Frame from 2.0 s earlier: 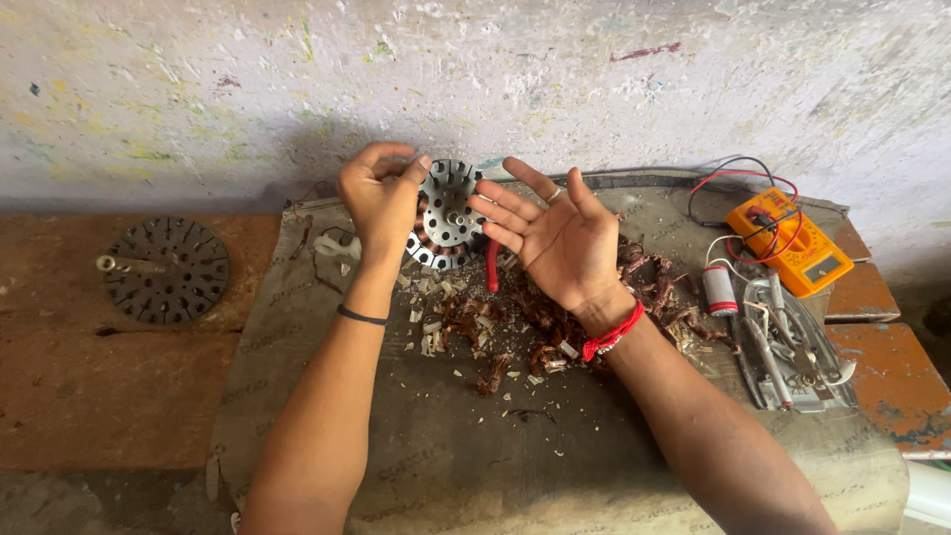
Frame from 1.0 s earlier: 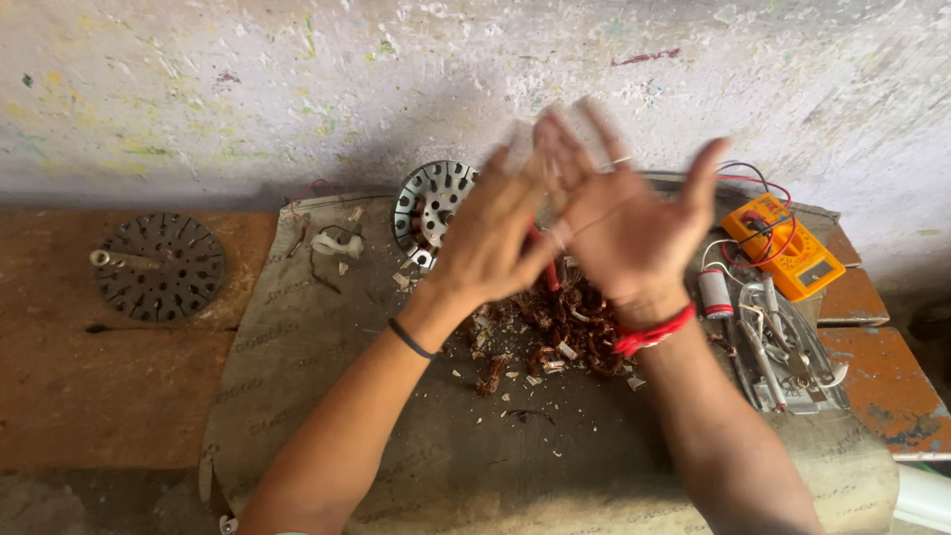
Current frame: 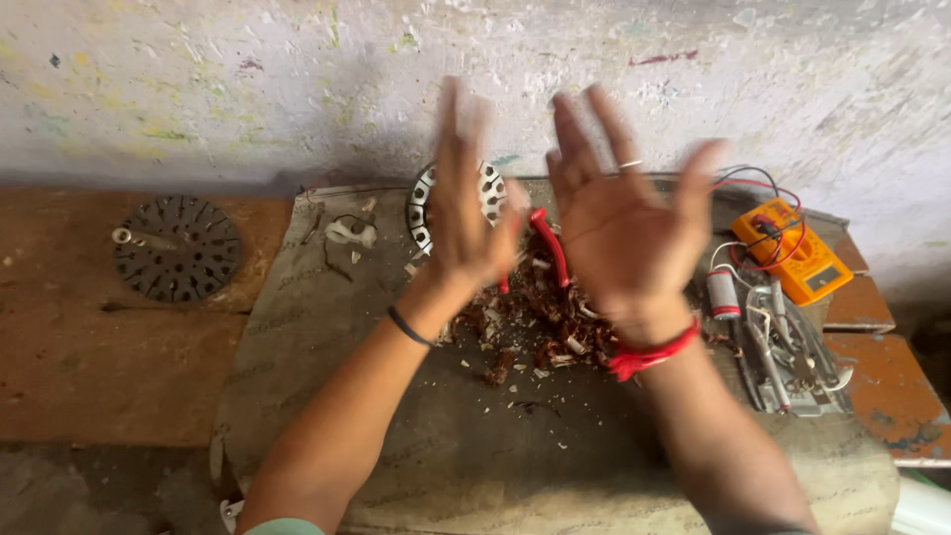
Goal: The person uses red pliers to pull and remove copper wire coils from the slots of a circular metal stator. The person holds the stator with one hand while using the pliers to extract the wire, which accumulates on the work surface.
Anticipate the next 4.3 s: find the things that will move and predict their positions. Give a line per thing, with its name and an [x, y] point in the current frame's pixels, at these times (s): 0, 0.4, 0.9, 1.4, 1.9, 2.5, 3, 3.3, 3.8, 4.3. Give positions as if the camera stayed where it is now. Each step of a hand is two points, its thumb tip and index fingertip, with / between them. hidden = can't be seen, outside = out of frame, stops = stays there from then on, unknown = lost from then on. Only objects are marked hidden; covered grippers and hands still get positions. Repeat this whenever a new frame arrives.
left hand: [540, 212]/[536, 133] [406, 140]/[497, 102] [416, 142]/[521, 119] [431, 140]/[534, 132] [422, 146]/[472, 176] [369, 140]/[403, 163] [404, 152]/[400, 128] [413, 146]/[410, 141] [380, 127]/[381, 116] [375, 164]/[381, 193]
right hand: [696, 151]/[571, 120] [506, 317]/[547, 187] [507, 168]/[542, 93] [466, 255]/[478, 153] [679, 107]/[594, 90] [598, 163]/[601, 205] [568, 178]/[574, 217] [565, 179]/[573, 217] [587, 173]/[592, 217] [590, 172]/[593, 212]

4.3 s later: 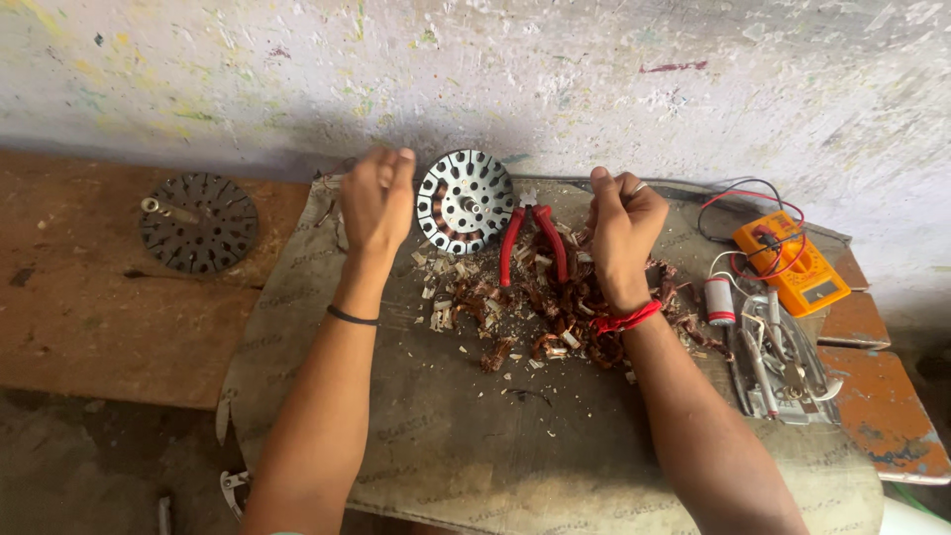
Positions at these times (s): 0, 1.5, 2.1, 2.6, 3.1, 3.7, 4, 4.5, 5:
circular metal stator with copper coils: [465, 202] [476, 193] [474, 191] [473, 193] [473, 193] [445, 172] [396, 154] [415, 155] [418, 150]
red-handled pliers: [530, 233] [530, 217] [533, 203] [639, 132] [609, 144] [566, 168] [485, 235] [481, 250] [487, 251]
left hand: [401, 148]/[404, 176] [481, 236]/[469, 181] [487, 237]/[474, 185] [478, 220]/[472, 194] [474, 195]/[463, 212] [440, 180]/[439, 176] [390, 160]/[382, 150] [416, 164]/[407, 156] [418, 163]/[408, 153]
right hand: [604, 170]/[603, 208] [506, 252]/[550, 234] [544, 214]/[553, 233] [602, 172]/[611, 164] [593, 185]/[596, 171] [562, 214]/[560, 184] [515, 266]/[485, 228] [500, 270]/[486, 253] [488, 276]/[485, 271]

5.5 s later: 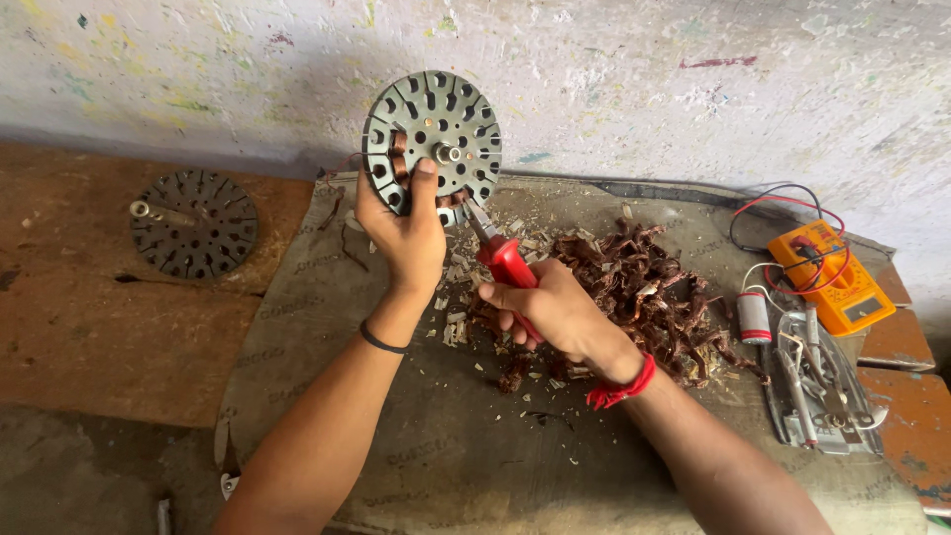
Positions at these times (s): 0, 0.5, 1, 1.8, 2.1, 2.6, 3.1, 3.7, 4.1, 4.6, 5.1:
red-handled pliers: [502, 260] [503, 268] [502, 269] [500, 276] [502, 274] [499, 269] [491, 265] [493, 253] [525, 245] [498, 269] [503, 272]
right hand: [482, 290]/[502, 312] [518, 306]/[497, 307] [517, 310]/[493, 306] [498, 308]/[481, 306] [505, 312]/[483, 304] [477, 307]/[490, 315] [466, 295]/[485, 314] [479, 285]/[499, 287] [529, 290]/[500, 276] [509, 314]/[488, 302] [504, 307]/[495, 311]

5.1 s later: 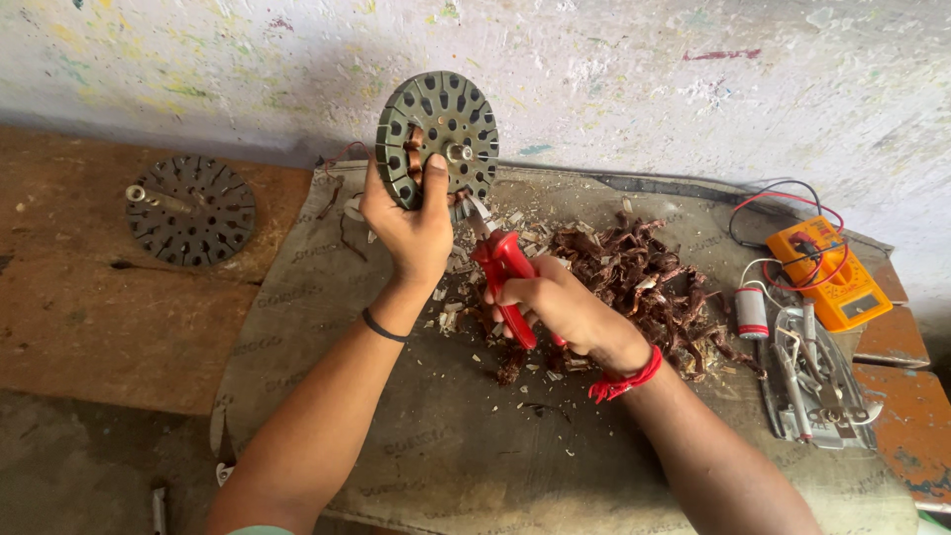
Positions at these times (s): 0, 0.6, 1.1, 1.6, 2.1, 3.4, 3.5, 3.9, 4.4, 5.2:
circular metal stator with copper coils: [437, 146] [436, 143] [432, 143] [435, 141] [438, 142] [425, 139] [424, 140] [425, 138] [425, 142] [416, 139]
red-handled pliers: [504, 263] [497, 259] [494, 262] [490, 265] [496, 257] [494, 238] [496, 242] [497, 252] stops
left hand: [437, 159]/[423, 147] [429, 152]/[416, 144] [430, 155]/[415, 140] [437, 155]/[423, 144] [434, 153]/[421, 147] [424, 151]/[402, 134] [420, 150]/[402, 136] [424, 151]/[407, 139] [426, 154]/[411, 140] [418, 151]/[402, 138]
right hand: [504, 297]/[495, 302] [485, 296]/[485, 297] [493, 297]/[480, 294] [476, 292]/[474, 296] [458, 293]/[483, 305] [493, 280]/[517, 291] [504, 282]/[503, 292] [513, 290]/[495, 297] [509, 294]/[494, 300] [487, 304]/[480, 297]

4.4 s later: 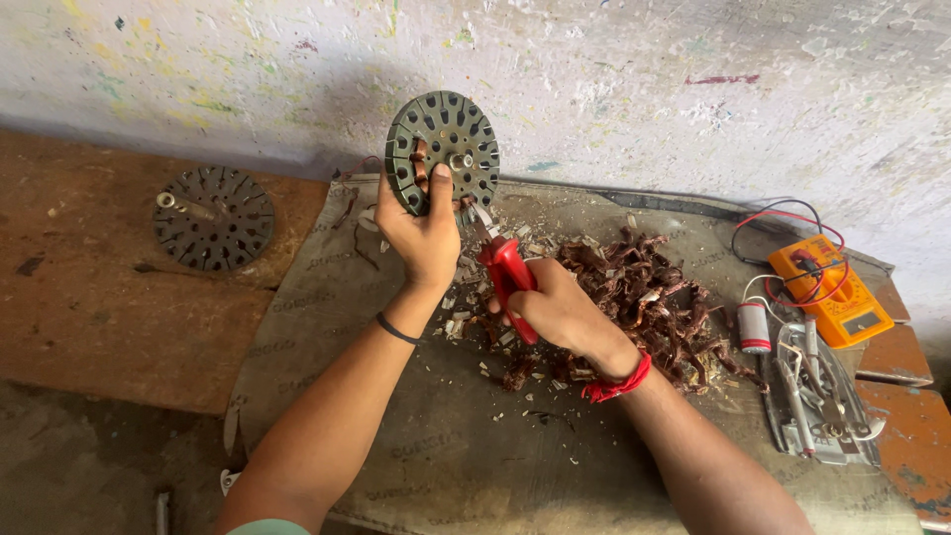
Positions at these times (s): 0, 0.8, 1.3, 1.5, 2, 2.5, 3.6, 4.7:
circular metal stator with copper coils: [441, 156] [433, 153] [430, 153] [431, 153] [428, 149] [434, 154] [467, 161] [454, 160]
red-handled pliers: [505, 266] [506, 263] [501, 259] [498, 257] [497, 246] [505, 262] [538, 279] [506, 275]
left hand: [442, 168]/[428, 155] [434, 164]/[420, 153] [428, 165]/[414, 150] [430, 165]/[415, 152] [423, 161]/[401, 144] [434, 165]/[420, 155] [458, 169]/[450, 162] [453, 173]/[439, 157]
right hand: [517, 302]/[503, 308] [497, 311]/[490, 304] [476, 284]/[493, 298] [467, 292]/[496, 300] [515, 285]/[520, 273] [524, 297]/[508, 298] [550, 299]/[507, 285] [505, 297]/[487, 299]

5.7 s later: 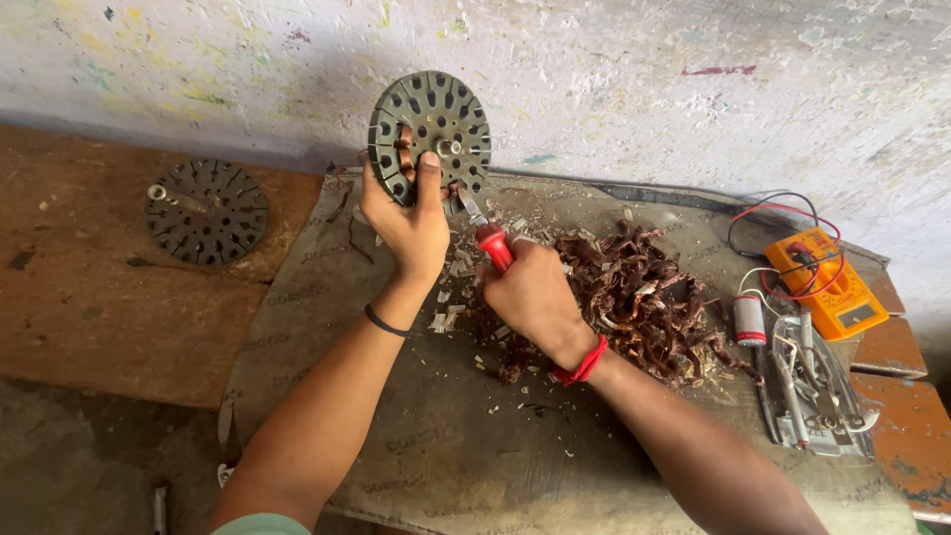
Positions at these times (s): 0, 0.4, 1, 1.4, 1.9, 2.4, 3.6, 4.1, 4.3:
circular metal stator with copper coils: [429, 141] [430, 148] [417, 148] [438, 157] [437, 161] [438, 158] [419, 143] [440, 148] [445, 152]
red-handled pliers: [492, 241] [495, 240] [581, 219] [634, 212] [635, 215] [605, 211] [498, 269] [502, 261] [503, 261]
left hand: [431, 154]/[412, 145] [428, 158]/[412, 147] [415, 156]/[399, 141] [432, 162]/[420, 145] [432, 163]/[420, 147] [434, 162]/[420, 142] [417, 151]/[405, 140] [438, 159]/[424, 150] [445, 161]/[432, 150]
right hand: [486, 267]/[503, 270] [511, 276]/[506, 278] [596, 259]/[541, 211] [645, 234]/[599, 216] [646, 231]/[591, 216] [606, 193]/[586, 184] [527, 310]/[506, 284] [520, 297]/[507, 292] [519, 298]/[514, 296]

